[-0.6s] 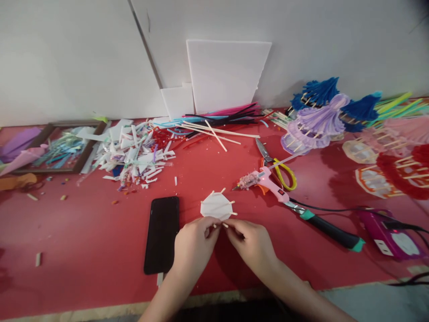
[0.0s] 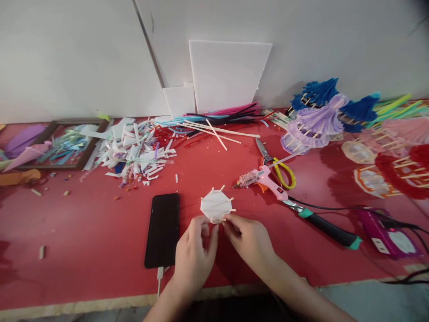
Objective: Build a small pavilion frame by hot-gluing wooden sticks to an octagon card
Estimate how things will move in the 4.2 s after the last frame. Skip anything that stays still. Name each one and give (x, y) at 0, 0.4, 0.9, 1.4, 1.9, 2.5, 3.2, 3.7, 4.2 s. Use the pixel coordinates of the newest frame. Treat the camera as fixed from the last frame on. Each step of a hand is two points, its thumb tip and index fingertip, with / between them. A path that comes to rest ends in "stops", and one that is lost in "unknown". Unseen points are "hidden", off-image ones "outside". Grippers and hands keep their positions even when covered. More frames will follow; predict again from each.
left hand: (213, 231)/(213, 224) (210, 239)/(218, 225) (211, 239)/(219, 224) (212, 246)/(218, 228) (210, 248)/(218, 226) (213, 247)/(218, 225) (216, 244)/(220, 223) (217, 244)/(220, 223) (215, 237)/(209, 219)
right hand: (227, 224)/(223, 221) (225, 231)/(219, 224) (231, 236)/(222, 228) (227, 226)/(220, 224) (226, 226)/(219, 226) (229, 233)/(226, 229) (238, 225)/(232, 226) (232, 226)/(227, 226) (229, 226)/(224, 224)

